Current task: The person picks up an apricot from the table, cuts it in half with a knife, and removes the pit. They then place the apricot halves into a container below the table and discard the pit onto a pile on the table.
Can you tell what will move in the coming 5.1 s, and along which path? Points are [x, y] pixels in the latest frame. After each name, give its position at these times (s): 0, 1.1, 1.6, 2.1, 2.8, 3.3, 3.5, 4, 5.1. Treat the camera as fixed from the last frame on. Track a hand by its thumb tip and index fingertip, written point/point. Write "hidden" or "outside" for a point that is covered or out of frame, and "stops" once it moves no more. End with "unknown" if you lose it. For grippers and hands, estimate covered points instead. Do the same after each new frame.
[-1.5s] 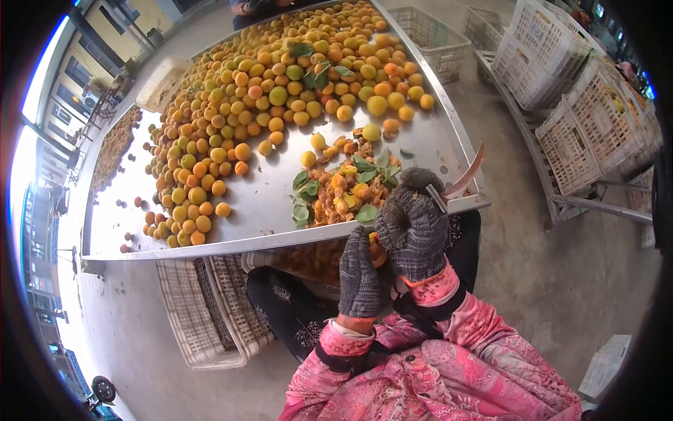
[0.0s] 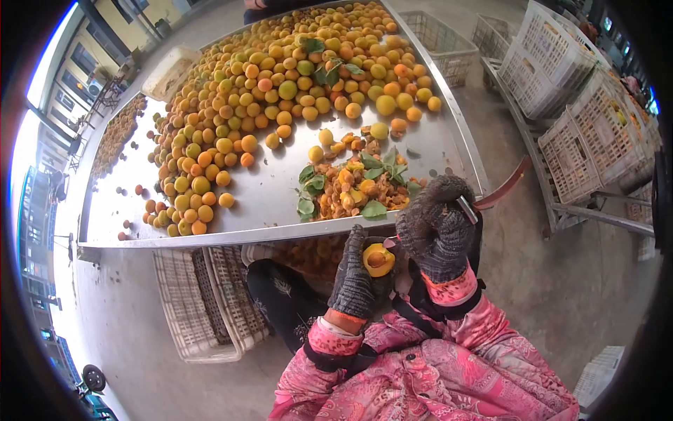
knife with curved blade: [484, 202] hidden [461, 212] [443, 225] [388, 207] [399, 171] [407, 173] [414, 188] [350, 211]
orange apricot half: [377, 259] hidden [372, 254] [366, 252] [341, 248] hidden hidden hidden hidden
yellow-orange apricot: [353, 111] [353, 111] [353, 111] [353, 111] [353, 111] [353, 111] [353, 111] hidden [327, 211]
left hand: [380, 241]/[378, 236] [376, 242]/[389, 236] [347, 238]/[368, 232] [378, 249]/[366, 232] [318, 239]/[332, 230] [299, 248]/[299, 234] [322, 154]/[323, 151] [367, 109]/[351, 97] [328, 229]/[332, 193]
right hand: [431, 209]/[432, 189] [380, 259]/[380, 251] [401, 215]/[408, 200] [381, 232]/[378, 215] [368, 218]/[365, 201] [396, 188]/[400, 169] [403, 195]/[410, 176] [405, 206]/[405, 199] [364, 243]/[355, 220]

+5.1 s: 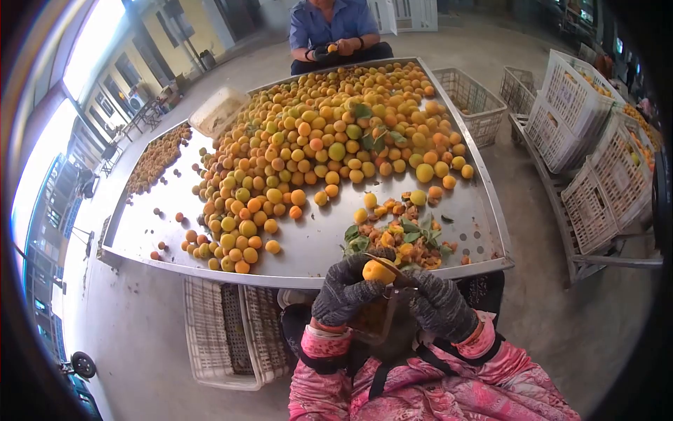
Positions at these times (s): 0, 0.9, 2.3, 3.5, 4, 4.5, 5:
knife with curved blade: [397, 273] [410, 290] [421, 284] [408, 275] [404, 287] [401, 283] [416, 289]
yellow-orange apricot: [379, 272] [388, 283] [398, 272] [388, 289] [373, 304] [377, 301] [371, 287]
left hand: [381, 286]/[383, 257] [391, 301]/[394, 268] [400, 278]/[399, 261] [394, 304]/[404, 296] [344, 298]/[364, 293] [355, 306]/[363, 299] [370, 292]/[368, 277]
right hand: [407, 298]/[401, 280] [414, 322]/[413, 300] [421, 305]/[417, 281] [400, 315]/[398, 280] [375, 320]/[379, 293] [386, 306]/[377, 290] [397, 304]/[396, 282]

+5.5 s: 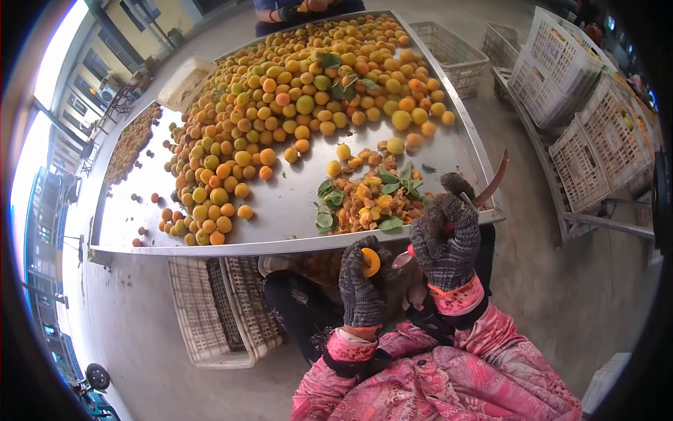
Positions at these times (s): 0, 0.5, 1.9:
knife with curved blade: [483, 196] [485, 206] [450, 207]
yellow-orange apricot: [369, 262] [383, 266] [403, 290]
left hand: [357, 255]/[370, 244] [359, 254]/[382, 250] [409, 278]/[396, 247]
right hand: [446, 209]/[441, 187] [441, 212]/[438, 189] [419, 245]/[405, 221]

